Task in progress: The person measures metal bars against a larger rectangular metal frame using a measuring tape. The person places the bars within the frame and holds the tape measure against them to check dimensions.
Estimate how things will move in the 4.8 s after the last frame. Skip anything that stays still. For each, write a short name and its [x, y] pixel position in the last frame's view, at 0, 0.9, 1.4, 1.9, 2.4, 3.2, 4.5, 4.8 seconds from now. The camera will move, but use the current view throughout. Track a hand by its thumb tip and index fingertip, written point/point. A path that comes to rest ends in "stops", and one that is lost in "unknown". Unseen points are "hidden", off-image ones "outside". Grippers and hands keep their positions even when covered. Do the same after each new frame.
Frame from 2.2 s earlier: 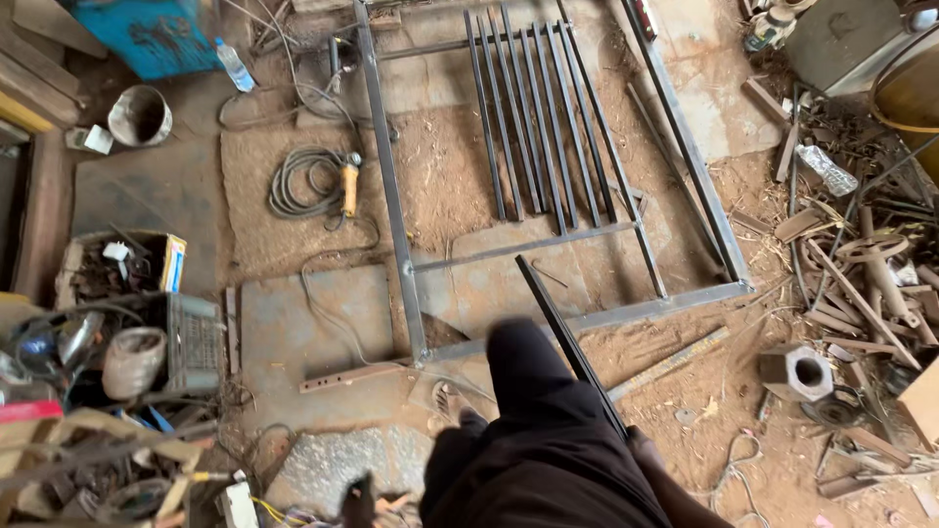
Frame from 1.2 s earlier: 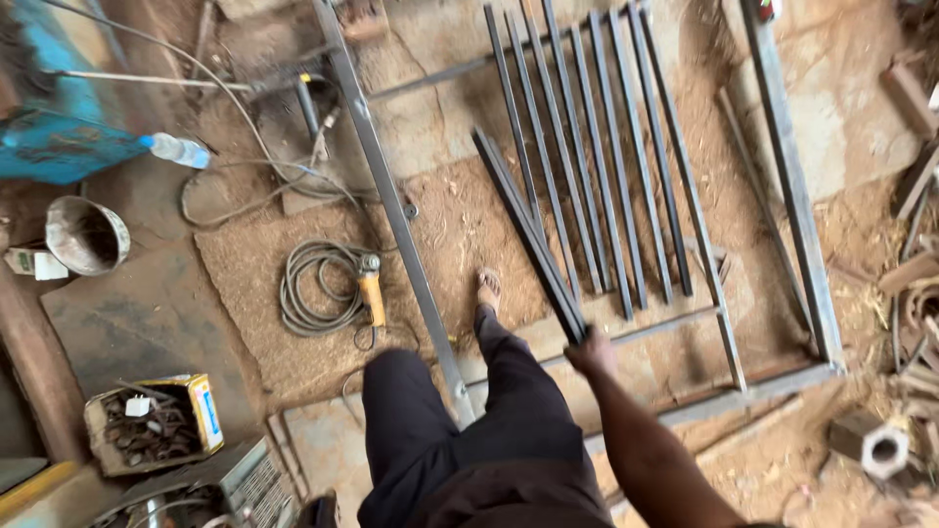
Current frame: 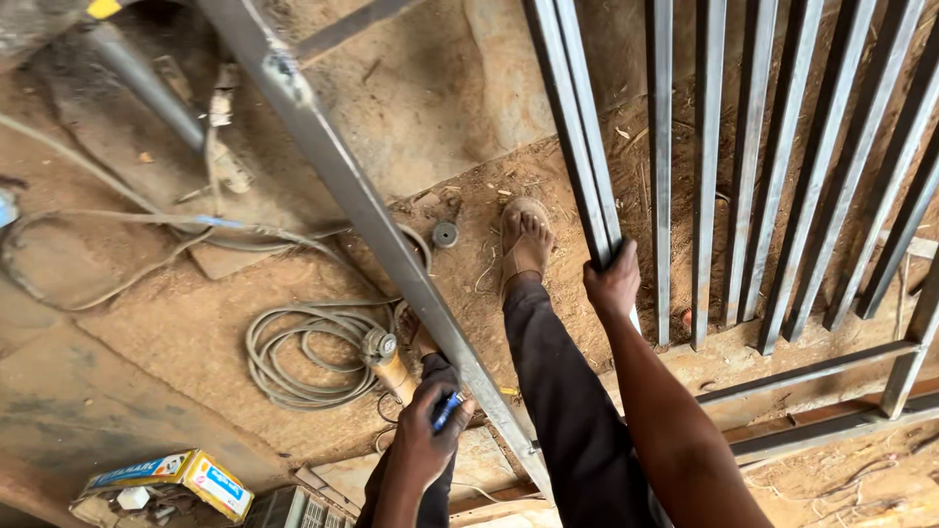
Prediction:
blue tape measure: [446, 411] [534, 168] [380, 134] [380, 47] [372, 36] [375, 40] [323, 66] [325, 68]
square steel bar: [577, 154] [552, 106] [552, 106] [552, 106] [552, 106] [552, 106] [547, 82] [550, 88]
square steel bar: [596, 151] [571, 105] [571, 105] [581, 111] [602, 106] [614, 107] [620, 129] [620, 129]
left hand: [474, 403]/[462, 398] [553, 159]/[542, 129] [396, 120]/[389, 117] [389, 37]/[381, 32] [386, 31]/[377, 22] [389, 22]/[382, 14] [337, 58]/[327, 46] [340, 64]/[330, 47]
right hand: [595, 264]/[619, 245] [545, 177]/[541, 159] [626, 92]/[662, 63] [579, 140]/[595, 125] [598, 135]/[609, 120] [608, 129]/[616, 120] [565, 190]/[581, 168] [559, 194]/[578, 171]

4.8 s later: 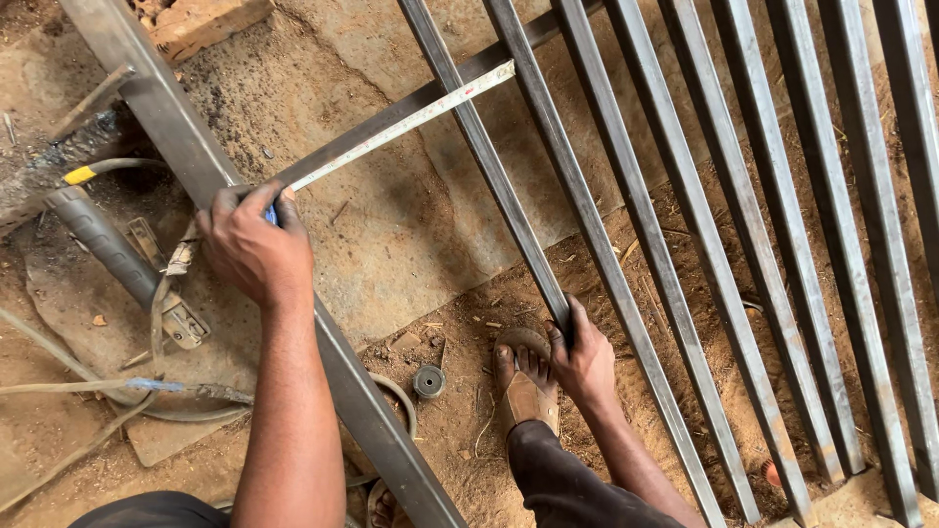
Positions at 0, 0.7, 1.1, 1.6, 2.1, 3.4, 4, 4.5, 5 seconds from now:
blue tape measure: [270, 211] [272, 229] [380, 262] [396, 281] [468, 320] [69, 391] [177, 278] [189, 275] [110, 311]
square steel bar: [516, 216] [519, 219] [527, 235] [536, 252] [536, 252] [520, 240] [457, 275] stops
left hand: [287, 207]/[275, 190] [292, 213]/[283, 207] [400, 247]/[391, 249] [419, 262]/[387, 239] [496, 313]/[477, 270] [103, 373]/[94, 363] [192, 264]/[181, 262] [202, 259]/[188, 256] [136, 294]/[122, 294]
right hand: [551, 325]/[568, 297] [554, 325]/[567, 301] [554, 330]/[584, 293] [596, 323]/[617, 299] [486, 323]/[482, 302] [544, 338]/[551, 324] [492, 386]/[513, 358] [488, 395]/[505, 371] [483, 392]/[502, 365]

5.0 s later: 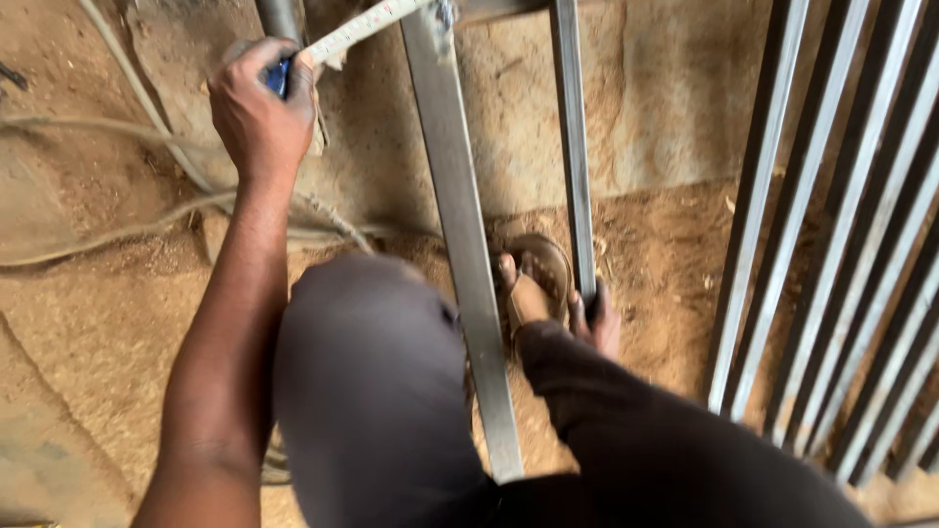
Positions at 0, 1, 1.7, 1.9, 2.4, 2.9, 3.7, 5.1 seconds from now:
blue tape measure: [277, 76] [257, 291] [315, 141] [333, 93] [345, 76] [331, 77] [241, 90] hidden
square steel bar: [577, 176] [582, 174] [590, 184] [580, 185] [555, 171] [542, 160] [635, 178] [634, 206]
left hand: [307, 69]/[294, 62] [269, 278]/[265, 270] [326, 129]/[318, 122] [348, 85]/[337, 79] [362, 65]/[354, 55] [347, 65]/[338, 56] [265, 72]/[247, 64] unknown
right hand: [573, 296]/[592, 278] [589, 283]/[596, 270] [582, 277]/[599, 271] [573, 300]/[583, 287] [554, 313]/[563, 299] [552, 309]/[550, 300] [594, 313]/[601, 312] [394, 284]/[411, 263]

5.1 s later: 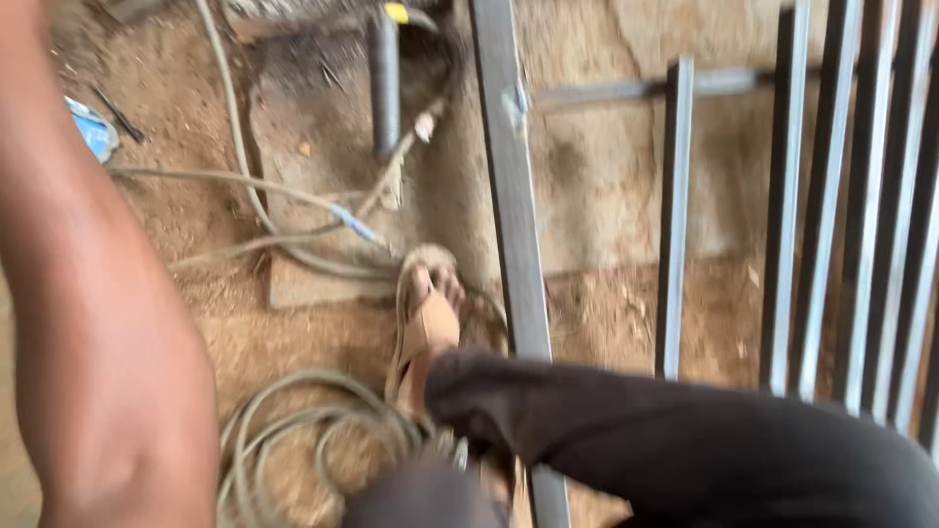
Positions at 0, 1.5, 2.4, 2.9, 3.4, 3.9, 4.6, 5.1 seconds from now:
blue tape measure: hidden [466, 164] [412, 157] [416, 150] [419, 150] [407, 156] [407, 168] [412, 171]
square steel bar: [672, 286] [639, 298] [590, 287] [583, 280] [588, 283] [582, 277] [580, 281] [583, 272]
right hand: [438, 357]/[454, 339] [622, 221]/[633, 227] [568, 228]/[586, 229] [569, 227]/[587, 214] [573, 232]/[596, 204] [567, 227]/[589, 203] [568, 238]/[587, 219] [571, 234]/[595, 218]

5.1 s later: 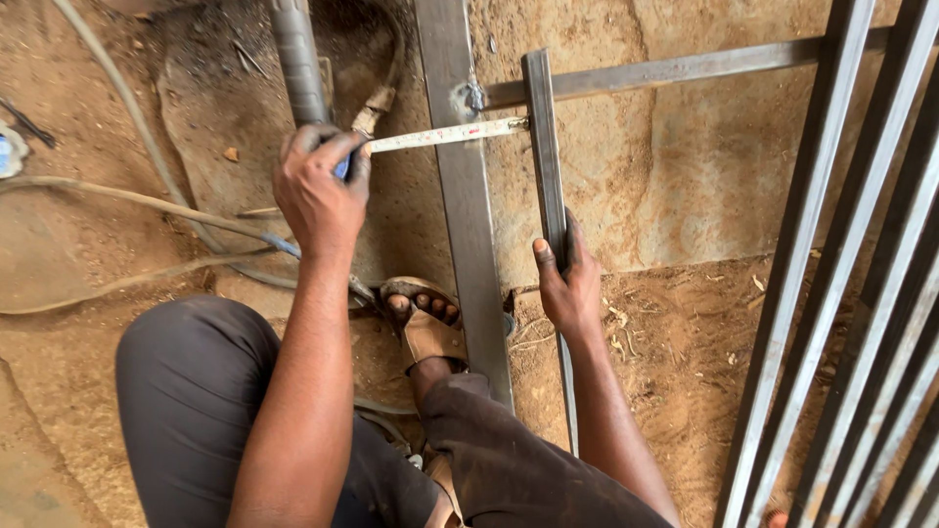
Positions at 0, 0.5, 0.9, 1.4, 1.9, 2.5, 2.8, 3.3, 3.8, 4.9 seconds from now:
blue tape measure: [342, 164] [342, 164] [364, 160] [362, 156] stops
square steel bar: [558, 264] [558, 260] [556, 250] [555, 231] [549, 224] [550, 227] [555, 237] [555, 278] stops
left hand: [364, 156]/[352, 144] [368, 157]/[361, 141] [389, 150]/[381, 135] [390, 151]/[380, 133] [386, 145]/[378, 128] stops
right hand: [535, 241]/[570, 212] [533, 242]/[571, 213] [533, 186]/[556, 172] [534, 179]/[553, 172] [528, 177]/[550, 171] [529, 180]/[549, 173] [535, 198]/[559, 184] [543, 407]/[554, 414] [541, 398]/[554, 430] [540, 397]/[551, 430]

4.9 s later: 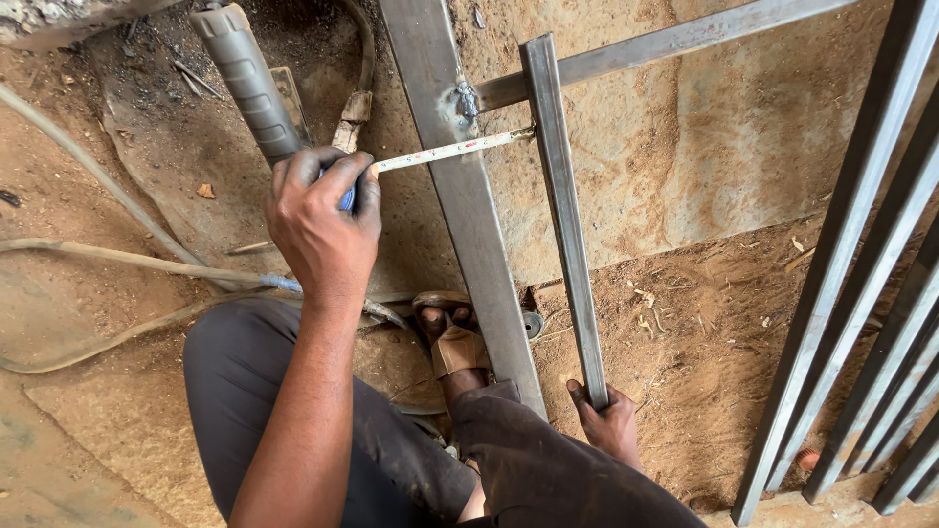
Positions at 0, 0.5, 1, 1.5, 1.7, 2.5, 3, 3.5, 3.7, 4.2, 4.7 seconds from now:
blue tape measure: [343, 194] [342, 191] [341, 189] [343, 185] [344, 182] [341, 185] [342, 187] [340, 185] [343, 187] [342, 186] [374, 198]
square steel bar: [572, 255] [571, 253] [570, 252] [571, 260] [573, 262] [572, 256] [572, 258] [569, 254] [572, 255] [571, 255] [597, 290]
square steel bar: [838, 235] [838, 235] [838, 235] [838, 235] [838, 235] [838, 235] [838, 235] [838, 235] [838, 235] [838, 235] [887, 262]
left hand: [375, 173]/[361, 161] [373, 171]/[359, 158] [373, 169]/[357, 156] [372, 170]/[363, 155] [374, 167]/[362, 155] [371, 166]/[354, 157] [373, 167]/[359, 155] [370, 166]/[356, 154] [373, 168]/[359, 154] [372, 163]/[361, 152] [406, 177]/[396, 164]
right hand: [570, 384]/[584, 414] [569, 384]/[583, 413] [571, 381]/[584, 410] [572, 384]/[585, 400] [569, 383]/[581, 398] [570, 383]/[581, 405] [570, 382]/[584, 407] [570, 384]/[581, 407] [570, 384]/[584, 409] [567, 385]/[582, 403] [791, 261]/[841, 265]

